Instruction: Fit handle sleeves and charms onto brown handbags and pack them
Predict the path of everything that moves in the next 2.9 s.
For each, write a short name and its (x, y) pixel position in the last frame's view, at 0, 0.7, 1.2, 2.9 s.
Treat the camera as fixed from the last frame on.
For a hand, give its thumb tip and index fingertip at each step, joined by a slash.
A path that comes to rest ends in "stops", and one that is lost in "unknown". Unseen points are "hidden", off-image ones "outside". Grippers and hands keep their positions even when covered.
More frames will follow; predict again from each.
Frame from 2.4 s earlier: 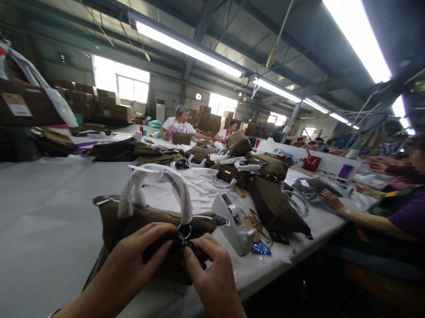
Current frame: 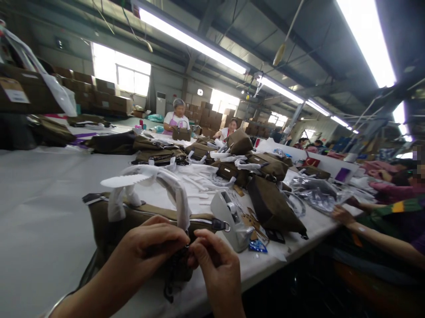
left hand: (183, 242)/(188, 248) (184, 239)/(188, 227) (183, 242)/(189, 228) unknown
right hand: (196, 242)/(192, 237) (190, 243)/(185, 236) (192, 243)/(188, 242) (195, 255)/(195, 248)

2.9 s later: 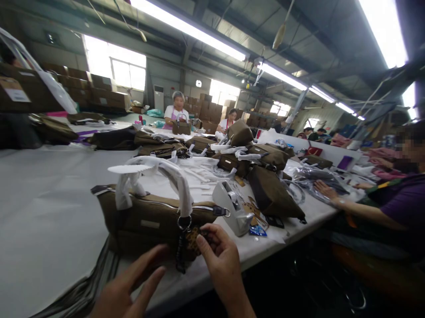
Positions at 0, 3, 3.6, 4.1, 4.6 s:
leopard-print charm with cord: (191, 240) hidden (168, 227) (173, 237) (178, 238)
white wrapping sheet: hidden (184, 148) (185, 191) (186, 256) (178, 249)
right hand: (198, 236)/(198, 231) (196, 140)/(200, 138) unknown

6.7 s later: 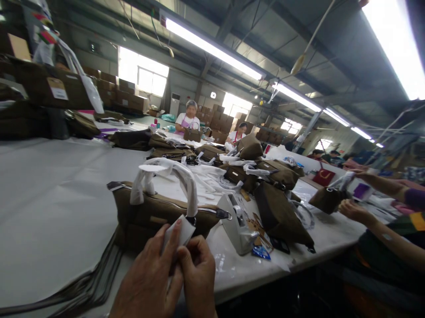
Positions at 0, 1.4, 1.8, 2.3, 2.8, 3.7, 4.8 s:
white wrapping sheet: (177, 252) (169, 258) (170, 257) (167, 263) (165, 263) (169, 267) hidden
left hand: (176, 258)/(179, 222) (174, 247)/(172, 240) (177, 247)/(174, 241) (182, 250)/(178, 244) (178, 252)/(180, 244) (185, 249)/(184, 245) unknown
right hand: (177, 247)/(182, 257) (266, 224)/(259, 227) (256, 243)/(256, 248) (190, 239)/(188, 251) (182, 234)/(194, 246) (161, 302)/(167, 285) (252, 216)/(248, 227)

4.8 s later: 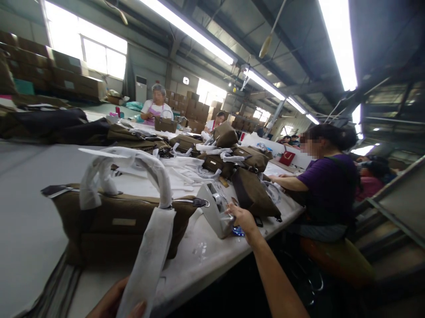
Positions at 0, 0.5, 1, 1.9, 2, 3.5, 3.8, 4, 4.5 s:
brown handbag with white-wrapped handles: (121, 223) (121, 223) (121, 223) (121, 223) (121, 223) (121, 223) (126, 228) (130, 230) (115, 263)
white wrapping sheet: hidden hidden (148, 272) (152, 270) (153, 270) hidden (187, 274) stops
right hand: (230, 201)/(227, 211) (235, 221)/(234, 224) (174, 283)/(171, 259) (140, 297)/(131, 299) (140, 298)/(130, 302) (233, 175)/(232, 179) (204, 231)/(197, 232) unknown

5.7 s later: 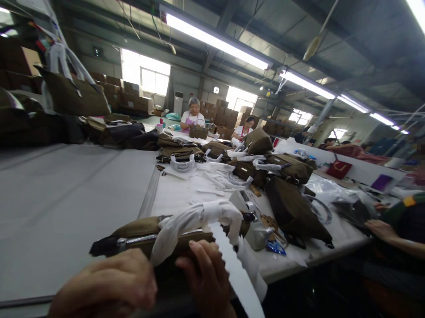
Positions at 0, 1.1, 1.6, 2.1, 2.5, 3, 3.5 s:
brown handbag with white-wrapped handles: (174, 252) (171, 239) stops
brown cardboard hang tag: hidden (174, 265) (175, 274) (169, 267) (179, 264) (170, 267) (172, 262)
left hand: (131, 283)/(151, 288) (169, 254)/(178, 243) (173, 260)/(178, 248) (175, 255)/(174, 243) (170, 258)/(172, 244) (172, 260)/(177, 244) (174, 254)/(179, 246)
right hand: (181, 260)/(193, 245) (187, 253)/(182, 245) (191, 254)/(181, 246) (193, 247)/(183, 242) (187, 242)/(182, 241) (192, 245)/(187, 246) (188, 245)/(182, 248)

